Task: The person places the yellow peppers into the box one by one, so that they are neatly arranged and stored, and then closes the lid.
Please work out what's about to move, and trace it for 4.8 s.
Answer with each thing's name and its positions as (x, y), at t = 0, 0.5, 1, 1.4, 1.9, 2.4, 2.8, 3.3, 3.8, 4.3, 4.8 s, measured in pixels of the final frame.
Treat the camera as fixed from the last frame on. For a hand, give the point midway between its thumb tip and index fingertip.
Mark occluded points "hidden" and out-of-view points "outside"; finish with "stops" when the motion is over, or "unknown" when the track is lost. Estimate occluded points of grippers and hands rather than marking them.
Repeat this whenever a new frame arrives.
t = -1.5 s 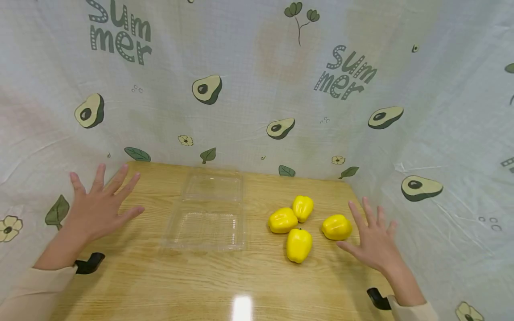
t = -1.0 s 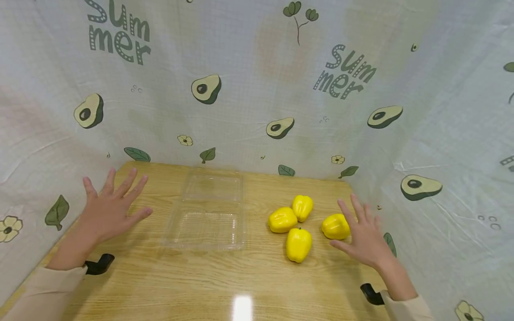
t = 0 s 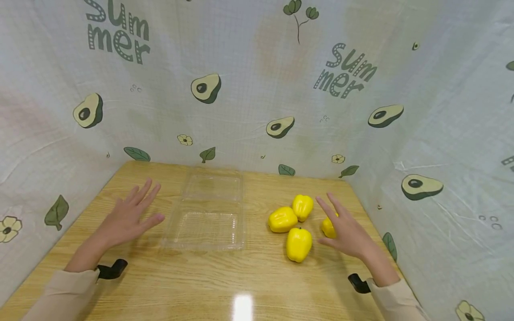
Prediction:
left hand: (158, 202) (163, 205) (167, 206) (169, 207) (171, 212) (172, 217) (171, 220) stops
right hand: (322, 222) (316, 223) (311, 226) (308, 229) (306, 236) (302, 238) (301, 242) (301, 243) (300, 244) (300, 248) (299, 252)

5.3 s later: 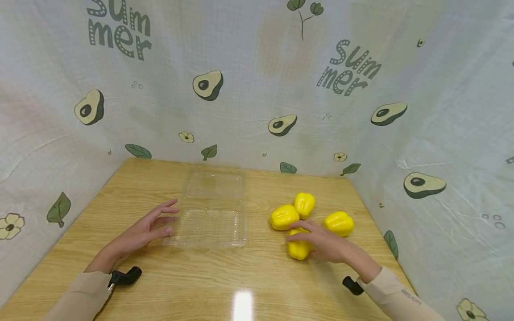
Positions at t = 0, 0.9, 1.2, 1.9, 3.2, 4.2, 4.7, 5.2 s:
yellow bell pepper: (300, 243) (301, 245) (301, 245) (300, 245) (279, 217) (238, 198) (227, 196) (217, 199)
right hand: (300, 251) (301, 251) (303, 249) (301, 247) (277, 217) (235, 197) (222, 194) (212, 198)

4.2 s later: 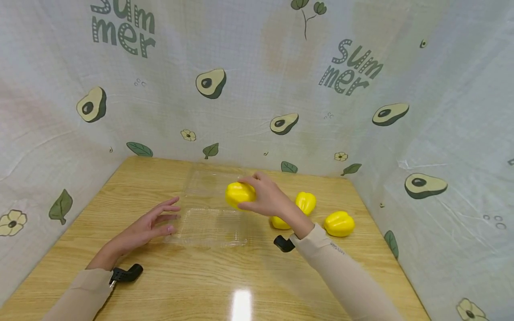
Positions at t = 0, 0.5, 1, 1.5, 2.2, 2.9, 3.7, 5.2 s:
yellow bell pepper: (241, 195) (229, 193) (220, 197) (211, 201) (202, 206) (199, 207) stops
right hand: (238, 195) (225, 192) (215, 195) (206, 200) (197, 204) stops

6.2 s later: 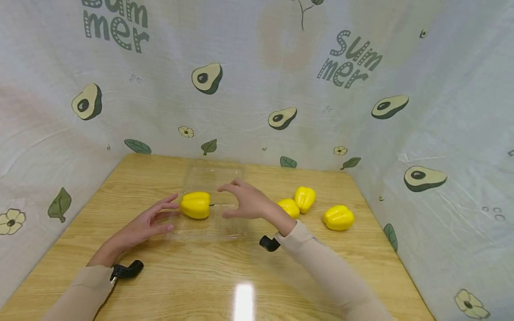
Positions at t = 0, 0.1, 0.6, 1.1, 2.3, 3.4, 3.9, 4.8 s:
right hand: (219, 205) (223, 206) (250, 211) (272, 214) (284, 213) stops

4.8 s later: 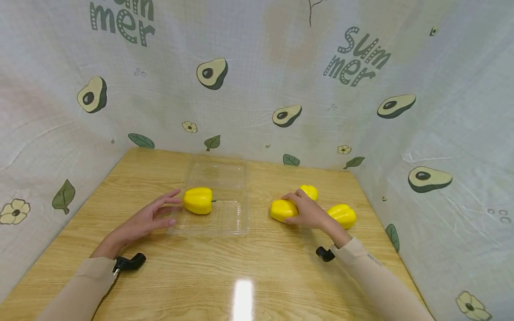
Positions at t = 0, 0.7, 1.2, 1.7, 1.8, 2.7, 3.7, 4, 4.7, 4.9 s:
yellow bell pepper: (284, 210) (282, 213) (277, 211) (271, 206) (269, 205) (248, 199) (225, 206) (218, 208) (208, 214) (206, 216)
right hand: (285, 212) (282, 215) (277, 212) (271, 206) (269, 205) (248, 200) (223, 207) (217, 209) (206, 215) (204, 217)

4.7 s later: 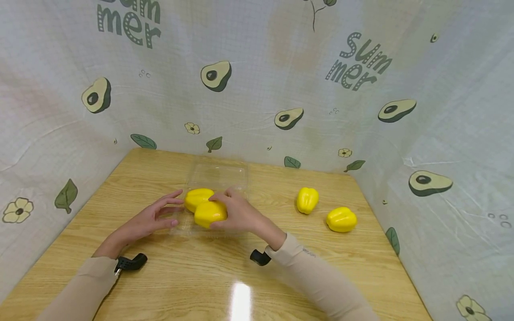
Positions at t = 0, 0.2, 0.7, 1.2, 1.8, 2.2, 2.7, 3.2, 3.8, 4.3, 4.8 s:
yellow bell pepper: (210, 215) (209, 217) (205, 219) (201, 219) (198, 220) (195, 221) stops
right hand: (209, 215) (206, 218) (203, 219) (199, 220) (196, 220) (193, 221) (191, 219) (190, 219) (190, 220) (190, 219) (195, 218)

